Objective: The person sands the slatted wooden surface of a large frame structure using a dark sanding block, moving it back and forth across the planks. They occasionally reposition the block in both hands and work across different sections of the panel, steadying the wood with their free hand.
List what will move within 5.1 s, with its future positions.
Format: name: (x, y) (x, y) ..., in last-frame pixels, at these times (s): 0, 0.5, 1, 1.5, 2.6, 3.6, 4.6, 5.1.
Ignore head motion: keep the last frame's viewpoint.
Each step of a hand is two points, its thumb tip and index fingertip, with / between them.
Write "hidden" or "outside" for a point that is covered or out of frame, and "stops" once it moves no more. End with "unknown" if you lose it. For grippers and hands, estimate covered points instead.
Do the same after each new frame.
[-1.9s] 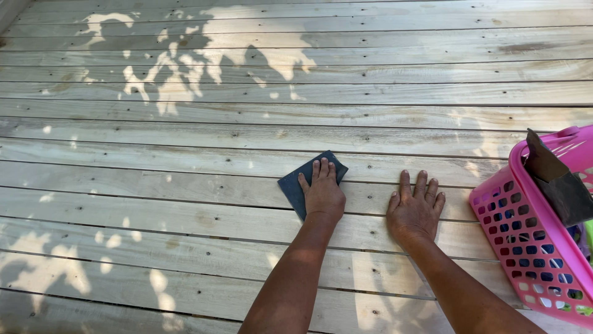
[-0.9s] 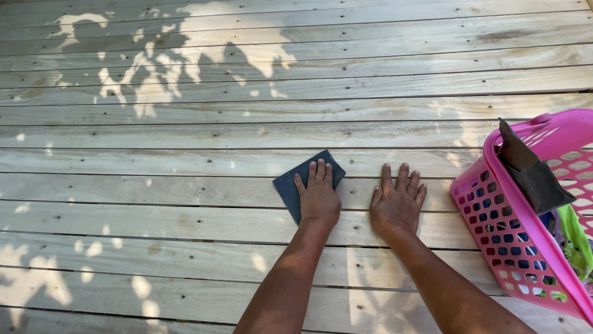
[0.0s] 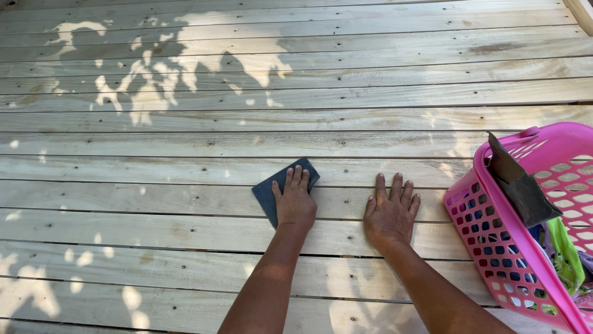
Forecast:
dark blue-gray sanding pad: (285, 189) (287, 193) (201, 208) (199, 206) (141, 209) (276, 207) (284, 203) (205, 194)
left hand: (305, 201)/(308, 175) (307, 206)/(308, 180) (239, 205)/(231, 184) (228, 201)/(224, 181) (172, 191)/(164, 178) (286, 219)/(293, 194) (297, 207)/(297, 181) (222, 192)/(219, 178)

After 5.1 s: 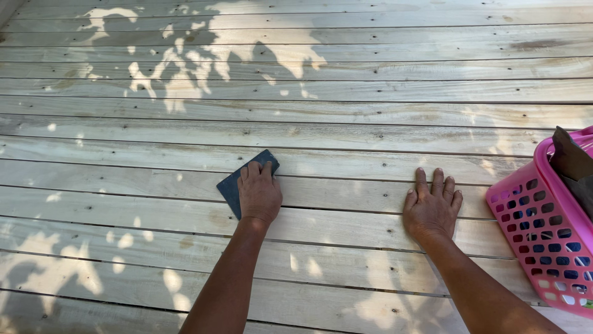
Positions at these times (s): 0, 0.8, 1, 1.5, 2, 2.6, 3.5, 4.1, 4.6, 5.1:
dark blue-gray sanding pad: (247, 183) (304, 166) (346, 165) (354, 165) (330, 169) (223, 165) (193, 162) (136, 161) (168, 162) (155, 161)
left hand: (265, 181)/(260, 167) (325, 178)/(337, 176) (352, 177)/(365, 176) (368, 179)/(378, 179) (347, 182)/(351, 184) (243, 180)/(251, 179) (210, 179)/(217, 178) (153, 173)/(159, 173) (178, 177)/(182, 176) (170, 174)/(177, 173)
right hand: (411, 190)/(421, 169) (409, 191)/(420, 169) (410, 189)/(421, 168) (412, 192)/(423, 170) (409, 195)/(418, 175) (306, 197)/(321, 177) (303, 194)/(317, 174) stops

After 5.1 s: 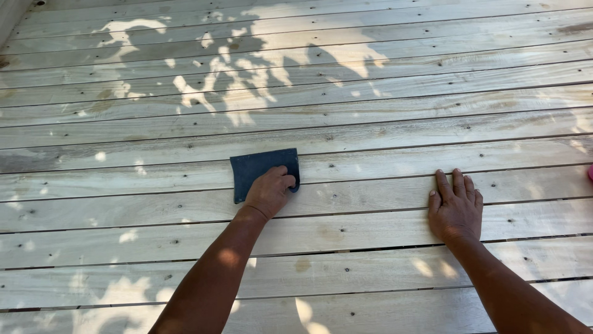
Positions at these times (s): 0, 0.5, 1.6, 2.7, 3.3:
dark blue-gray sanding pad: (265, 174) (309, 170) (238, 179) (199, 184) (272, 174)
left hand: (282, 187)/(290, 186) (333, 187)/(337, 184) (262, 191)/(268, 187) (220, 193)/(229, 189) (290, 191)/(298, 188)

